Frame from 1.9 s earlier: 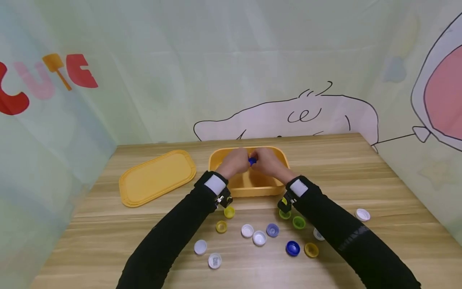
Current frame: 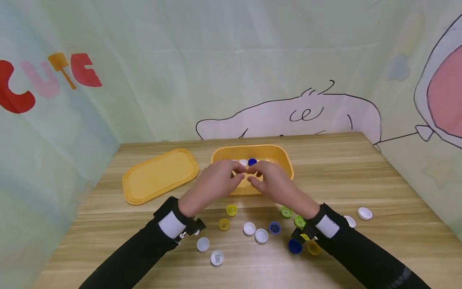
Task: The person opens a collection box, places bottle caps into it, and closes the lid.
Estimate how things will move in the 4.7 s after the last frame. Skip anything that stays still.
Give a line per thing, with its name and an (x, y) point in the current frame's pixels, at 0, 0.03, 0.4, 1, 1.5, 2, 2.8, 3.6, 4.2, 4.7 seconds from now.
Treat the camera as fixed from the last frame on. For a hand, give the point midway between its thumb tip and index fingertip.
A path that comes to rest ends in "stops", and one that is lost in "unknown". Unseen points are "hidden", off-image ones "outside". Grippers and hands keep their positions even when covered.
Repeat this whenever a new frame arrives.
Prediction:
yellow bottle cap: (232, 210) (232, 210) (232, 210) (232, 210) (232, 209) (230, 209) (252, 173) (261, 159) stops
left hand: (251, 176) (249, 179) (232, 202) (230, 207) (234, 212) (233, 212) (255, 176) (259, 163) stops
right hand: (253, 177) (252, 179) (247, 200) (240, 212) (240, 214) (238, 213) (257, 176) (267, 161) stops

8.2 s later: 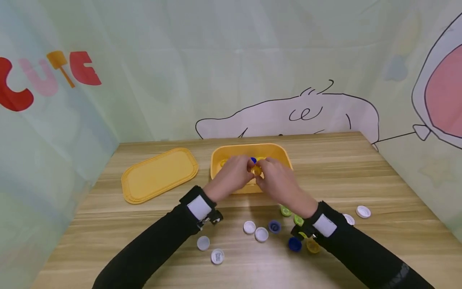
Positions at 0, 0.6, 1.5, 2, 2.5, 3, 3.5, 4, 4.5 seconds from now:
gold bottle cap: (256, 170) (265, 154) hidden hidden hidden (270, 161) stops
white bottle cap: (204, 242) (204, 242) (204, 242) (204, 242) (204, 242) (204, 242) (204, 242) (201, 241) (201, 233)
left hand: (259, 172) (266, 158) (265, 159) (263, 155) (254, 156) (224, 194) (207, 231) (207, 243) (207, 237)
right hand: (262, 174) (275, 159) (273, 157) (278, 156) (278, 161) (255, 182) (222, 226) (209, 243) (213, 232)

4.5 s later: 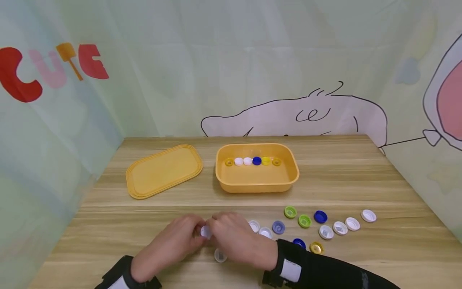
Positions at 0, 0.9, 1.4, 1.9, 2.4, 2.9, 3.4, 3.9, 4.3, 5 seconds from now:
white bottle cap: (206, 231) (225, 189) (232, 164) (235, 163) hidden hidden hidden (231, 168) stops
left hand: (212, 235) (230, 191) (238, 166) (234, 166) (237, 168) (236, 167) (247, 170) (245, 205) (254, 224) (254, 226)
right hand: (217, 230) (232, 191) (239, 167) (240, 166) (238, 169) (243, 168) (244, 167) (255, 198) (259, 224) (258, 228)

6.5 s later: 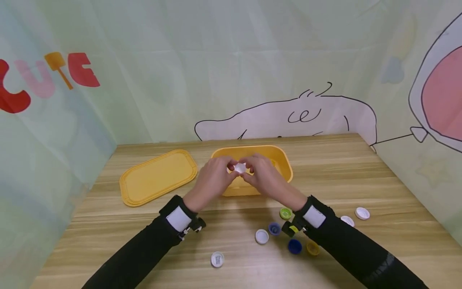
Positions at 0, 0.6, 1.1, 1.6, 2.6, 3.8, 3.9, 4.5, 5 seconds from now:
white bottle cap with printed code: (217, 259) (217, 259) (217, 259) (217, 259) (217, 259) (217, 259) (217, 258) (221, 248) (226, 215)
left hand: (244, 171) (238, 168) (237, 172) (237, 173) (245, 178) (225, 259) (226, 260) (228, 250) (235, 215)
right hand: (244, 171) (243, 167) (242, 172) (242, 172) (248, 175) (232, 259) (230, 259) (233, 250) (233, 217)

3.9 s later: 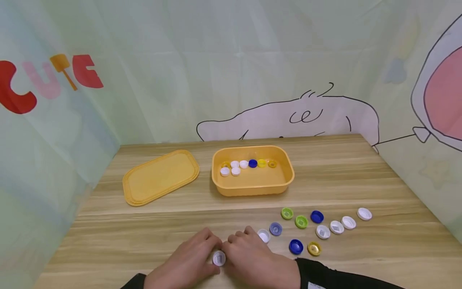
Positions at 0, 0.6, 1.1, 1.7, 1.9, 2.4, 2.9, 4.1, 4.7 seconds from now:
white bottle cap with printed code: (219, 258) (222, 248) (228, 215) (239, 178) (241, 171) (247, 158) (248, 165) stops
left hand: (227, 259) (230, 249) (236, 215) (245, 182) (247, 174) (252, 159) (249, 164) (250, 164) (256, 174)
right hand: (231, 258) (234, 249) (235, 216) (244, 183) (248, 175) (254, 160) (255, 167) (254, 172) (253, 177)

